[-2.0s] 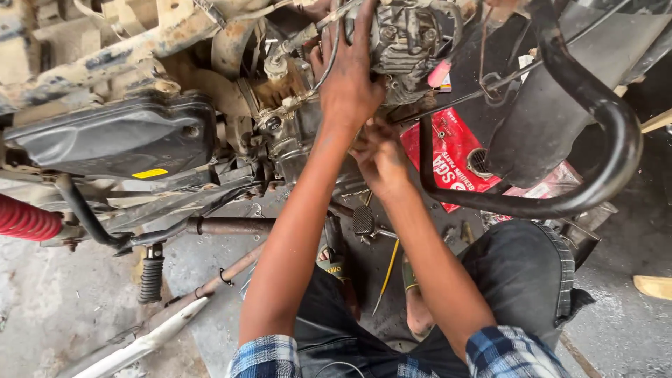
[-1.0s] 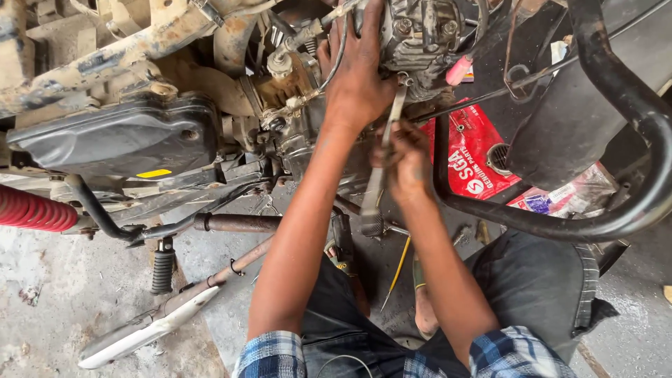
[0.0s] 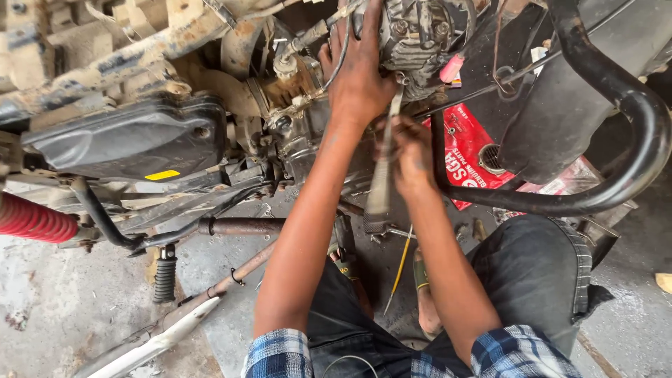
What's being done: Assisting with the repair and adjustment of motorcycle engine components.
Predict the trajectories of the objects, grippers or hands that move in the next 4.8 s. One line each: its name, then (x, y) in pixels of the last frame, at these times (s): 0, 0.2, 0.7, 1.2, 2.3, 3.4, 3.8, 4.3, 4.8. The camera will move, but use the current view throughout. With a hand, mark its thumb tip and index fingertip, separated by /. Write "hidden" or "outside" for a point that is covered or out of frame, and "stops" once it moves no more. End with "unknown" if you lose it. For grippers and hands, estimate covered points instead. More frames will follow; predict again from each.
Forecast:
silver ring spanner: (386, 147) (406, 141) (368, 132) (405, 136) (377, 149) (370, 130) (412, 134) (390, 149) (372, 135)
right hand: (394, 117)/(388, 120) (406, 109)/(397, 119) (382, 117)/(375, 120) (406, 110)/(401, 117) (394, 124)/(386, 127) (389, 123)/(385, 116) (412, 111)/(403, 119) (399, 124)/(396, 126) (383, 127)/(384, 122)

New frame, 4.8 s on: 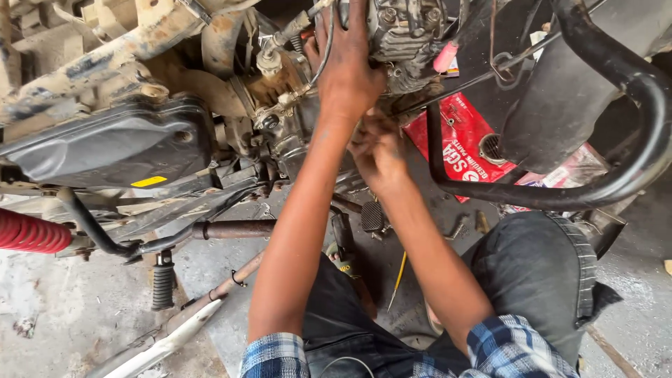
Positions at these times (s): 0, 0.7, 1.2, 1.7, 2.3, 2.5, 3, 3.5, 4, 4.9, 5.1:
silver ring spanner: (360, 126) (405, 107) (355, 128) (400, 126) (404, 131) (403, 128) (400, 117) (402, 145) (380, 141) (394, 135) (400, 139)
left hand: (378, 73)/outside (376, 68)/outside (379, 73)/outside (377, 67)/outside (377, 72)/outside (375, 71)/outside (377, 74)/outside (379, 71)/outside (383, 71)/outside stops
right hand: (371, 117)/(372, 112) (403, 98)/(394, 111) (371, 117)/(370, 115) (401, 105)/(391, 112) (403, 112)/(392, 123) (404, 108)/(393, 120) (393, 110)/(383, 122) (401, 117)/(388, 129) (388, 128)/(382, 126) (397, 123)/(389, 131) (402, 116)/(391, 132)

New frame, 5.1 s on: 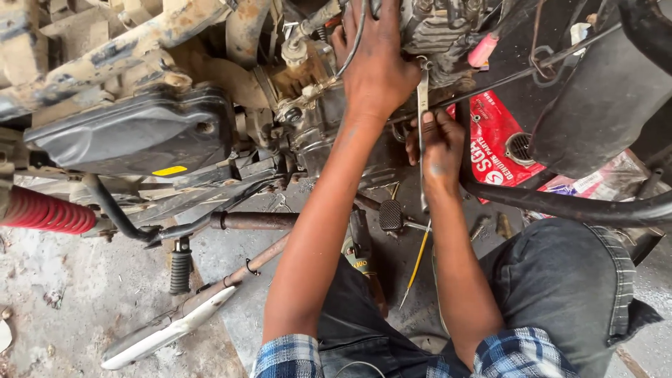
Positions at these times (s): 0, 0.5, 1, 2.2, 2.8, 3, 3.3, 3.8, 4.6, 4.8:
silver ring spanner: (422, 134) (429, 110) (433, 112) (395, 137) (433, 112) (429, 108) (385, 123) (419, 133) (378, 123) (397, 137)
left hand: (404, 60)/outside (404, 60)/outside (406, 61)/outside (408, 59)/outside (408, 56)/outside (408, 56)/outside (417, 64)/outside (404, 59)/outside (413, 62)/outside (420, 59)/outside
right hand: (426, 110)/(413, 126) (429, 108)/(427, 101) (426, 123)/(434, 93) (394, 134)/(412, 107) (428, 121)/(437, 87) (423, 119)/(430, 98) (390, 122)/(390, 114) (422, 110)/(406, 127) (398, 113)/(399, 107) (411, 121)/(405, 113)

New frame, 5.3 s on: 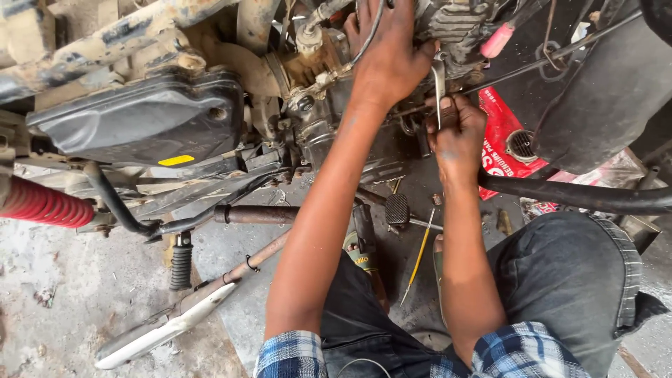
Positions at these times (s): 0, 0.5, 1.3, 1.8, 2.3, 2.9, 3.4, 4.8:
silver ring spanner: (439, 110) (394, 127) (433, 115) (398, 128) (440, 110) (430, 104) (437, 106) (432, 124)
right hand: (443, 97)/(428, 105) (418, 105)/(404, 107) (437, 94)/(424, 108) (420, 103)/(406, 109) (442, 93)/(429, 108) (435, 88)/(420, 104) (441, 89)/(427, 104) (436, 93)/(422, 113)

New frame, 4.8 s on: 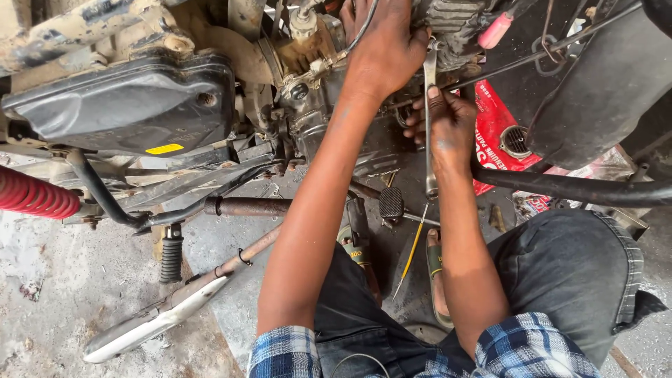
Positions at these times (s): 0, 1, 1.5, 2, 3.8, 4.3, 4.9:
silver ring spanner: (428, 118) (433, 108) (398, 124) (439, 102) (434, 103) (400, 122) (430, 94)
right hand: (433, 86)/(418, 106) (438, 83)/(444, 86) (411, 107)/(421, 105) (441, 87)/(448, 87) (439, 86)/(435, 85) (410, 100)/(415, 98) (434, 77)/(423, 82)

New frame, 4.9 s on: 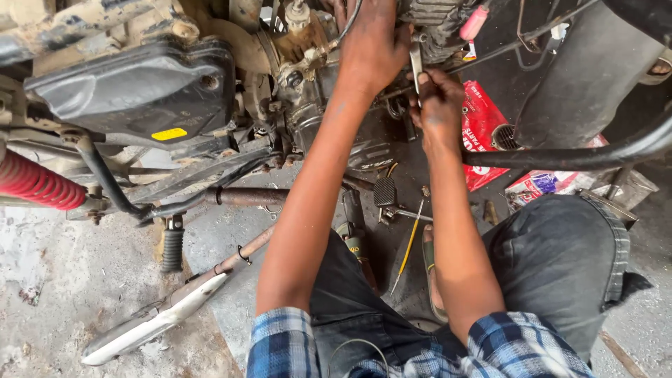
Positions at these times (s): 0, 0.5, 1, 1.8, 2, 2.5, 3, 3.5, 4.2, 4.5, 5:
silver ring spanner: (419, 89) (413, 109) (408, 118) (410, 109) (406, 112) (407, 116) (410, 110) (412, 108) (410, 115) stops
left hand: (406, 30)/outside (292, 331)/(291, 316) outside outside outside outside outside outside outside/(347, 374) outside outside/(341, 370)
right hand: (422, 73)/(411, 78) (418, 78)/(407, 78) (412, 80)/(401, 78) (416, 72)/(405, 70) (415, 75)/(404, 75) (412, 76)/(400, 75) (413, 69)/(404, 70) (416, 71)/(405, 68) (411, 78)/(401, 72) (409, 79)/(401, 73) (406, 79)/(398, 72)

